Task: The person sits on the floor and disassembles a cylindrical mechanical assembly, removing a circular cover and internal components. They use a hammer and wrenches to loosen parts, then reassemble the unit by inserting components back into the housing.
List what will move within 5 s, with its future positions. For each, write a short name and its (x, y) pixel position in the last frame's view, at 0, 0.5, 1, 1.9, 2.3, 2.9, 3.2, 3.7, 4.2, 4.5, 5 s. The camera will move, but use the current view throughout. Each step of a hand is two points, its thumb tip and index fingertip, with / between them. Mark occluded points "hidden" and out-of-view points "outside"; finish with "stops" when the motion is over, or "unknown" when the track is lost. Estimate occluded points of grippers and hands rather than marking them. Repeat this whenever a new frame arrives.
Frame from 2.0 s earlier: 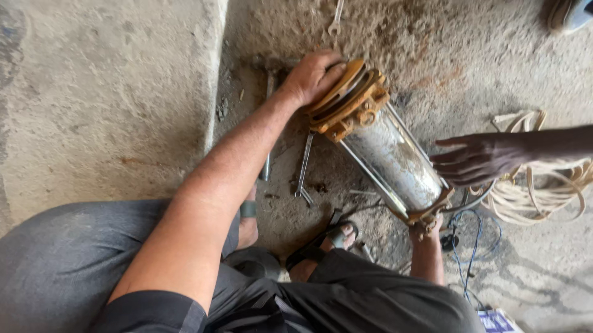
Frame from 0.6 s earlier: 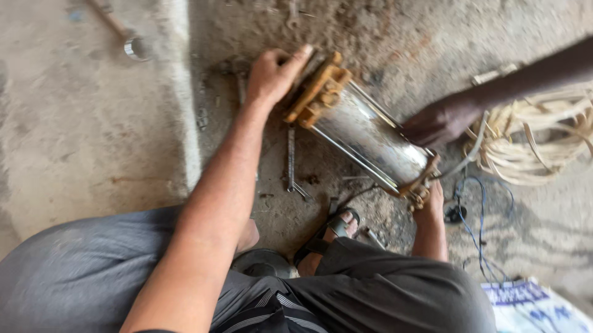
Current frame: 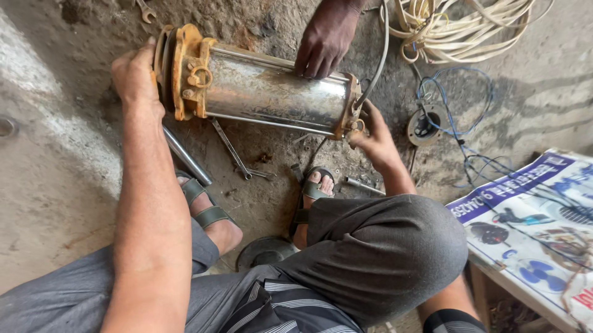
steel pump motor with rusty end flanges: (269, 89) (289, 89) (362, 100) (367, 117) (359, 112) (348, 107) stops
round rusty impeller disc: (165, 68) (183, 67) (321, 75) (343, 69) (343, 65) (339, 69) (336, 73) (333, 71) stops
left hand: (149, 33)/(156, 42) (166, 35)/(164, 55) (340, 78)/(329, 79) (365, 85)/(351, 69) (327, 70)/(326, 47) (324, 57)/(312, 50) (322, 82)/(312, 53) (314, 77)/(307, 53) (328, 78)/(336, 51) (333, 65)/(309, 54) (327, 62)/(325, 37)
right hand: (342, 136)/(359, 95) (347, 142)/(362, 108) (376, 127)/(395, 116) (349, 142)/(371, 22) (360, 129)/(371, 18) (349, 133)/(363, 23) (350, 138)/(361, 29) (346, 135)/(356, 28) (348, 136)/(360, 26) stops

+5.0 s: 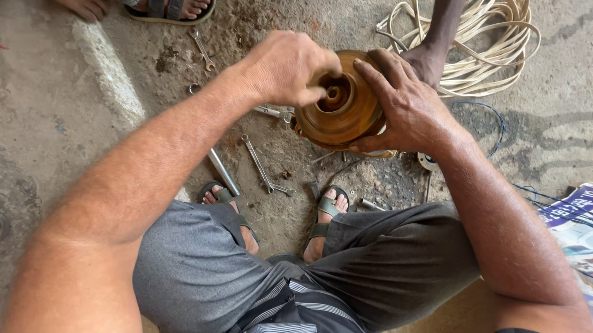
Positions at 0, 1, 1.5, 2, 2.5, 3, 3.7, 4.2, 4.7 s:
steel pump motor with rusty end flanges: (354, 130) (356, 128) (354, 129) (354, 128) (354, 128) (356, 128) (368, 134) (339, 106) (347, 106)
round rusty impeller disc: (339, 97) (339, 96) (338, 97) (337, 97) (337, 96) (336, 96) (329, 91) (203, 61) (213, 67)
rusty flat washer: hidden hidden hidden hidden (255, 50) (270, 146) stops
left hand: (335, 89)/(334, 72) (313, 55)/(318, 51) (325, 84)/(322, 87) (322, 95)/(321, 88) (254, 69)/(247, 54) (284, 92)/(265, 80) (340, 98)/(309, 55) (171, 64)/(216, 35) (195, 72)/(219, 53)
right hand: (358, 153)/(362, 63) (357, 149)/(361, 58) (357, 150)/(361, 61) (358, 150)/(364, 60) (354, 152)/(361, 59) (357, 148)/(361, 56) (355, 147)/(364, 49) (355, 148)/(369, 49) (366, 146)/(380, 48)

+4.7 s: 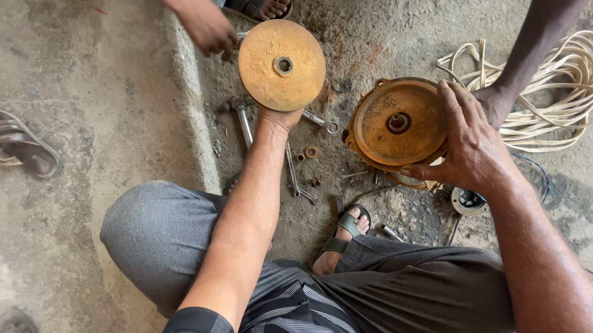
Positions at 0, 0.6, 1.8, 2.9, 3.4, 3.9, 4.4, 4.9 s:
steel pump motor with rusty end flanges: (400, 131) (404, 132) (416, 134) (420, 136) (403, 131) (410, 132) (407, 132) (398, 129)
round rusty impeller disc: (282, 66) (295, 72) hidden (135, 30) stops
right hand: (410, 173)/(448, 84) (416, 174)/(451, 86) (429, 179)/(460, 89) (437, 176)/(463, 93) (410, 185)/(448, 90) (407, 182)/(442, 91) (401, 179)/(437, 88) (399, 177)/(434, 88)

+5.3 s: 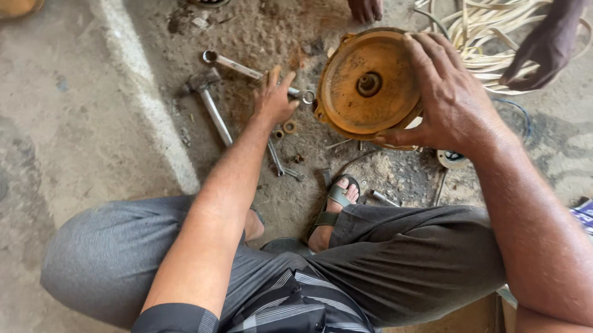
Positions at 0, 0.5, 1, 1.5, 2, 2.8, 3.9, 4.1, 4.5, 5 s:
steel pump motor with rusty end flanges: (371, 91) (376, 91) (373, 89) (368, 86) (359, 89) (339, 102) (326, 99) (320, 98) (294, 96) (296, 94)
long ring spanner: (256, 76) (245, 92) (239, 102) stops
left hand: (297, 101)/(291, 71) (272, 110)/(266, 96) (307, 48)/(306, 66) (326, 46)/(331, 48) (326, 52)/(330, 46) (232, 52)/(261, 44) (262, 59)/(269, 61) (247, 54)/(255, 63) (224, 60)/(234, 61) (200, 60)/(218, 55)
right hand: (385, 142)/(413, 37) (390, 149)/(422, 38) (386, 144)/(418, 33) (364, 128)/(389, 30) (358, 124)/(373, 57) (320, 108)/(313, 65) (405, 72)/(414, 49) (418, 135)/(422, 128) (392, 148)/(381, 144) (380, 111)/(359, 111)

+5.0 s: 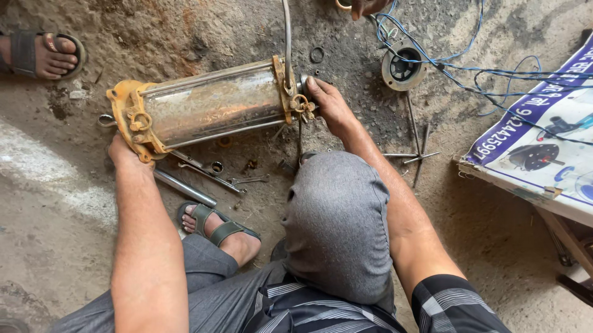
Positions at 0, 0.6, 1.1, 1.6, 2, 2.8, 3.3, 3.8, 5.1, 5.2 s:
steel pump motor with rusty end flanges: (213, 105) (225, 103) (235, 100) (224, 107) stops
round rusty impeller disc: outside outside outside outside outside outside outside outside (55, 185) (56, 184)
left hand: (117, 119)/(134, 103) (141, 111)/(152, 101) (149, 93)/(167, 90) (82, 99)/(90, 111) outside outside outside (30, 206)/(1, 217) (64, 186)/(7, 199) (68, 184)/(10, 197)
right hand: (306, 72)/(292, 78) (320, 70)/(312, 68) (340, 42)/(330, 52) (373, 37)/(371, 45) outside outside (363, 36)/(374, 31) (357, 66)/(369, 59) (392, 51)/(409, 30) (404, 26)/outside

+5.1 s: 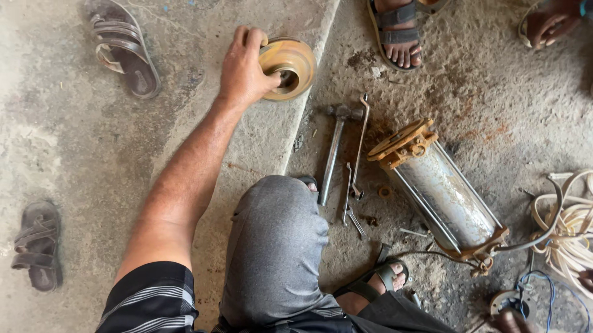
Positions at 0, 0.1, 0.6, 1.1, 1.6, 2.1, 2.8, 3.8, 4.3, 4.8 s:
round rusty impeller disc: (285, 69) (288, 70) (280, 77) (283, 85) (262, 86) (261, 69) (271, 91) (330, 122) (309, 119) (229, 100)
left hand: (279, 71)/(264, 39) (283, 75)/(269, 43) (286, 59)/(279, 31) (278, 57)/(273, 31) (259, 91)/(245, 66) (265, 67)/(252, 55) (259, 62)/(265, 66) (287, 95)/(328, 101) (278, 113)/(301, 98) (199, 87)/(201, 85)
right hand: (499, 281)/(514, 283) (522, 280)/(544, 281) (422, 243)/(422, 206) (295, 155)/(304, 103) (345, 172)/(354, 156) (351, 173)/(358, 161) (349, 172)/(354, 158) (312, 166)/(334, 143) (352, 170)/(384, 150) (390, 199)/(429, 149)

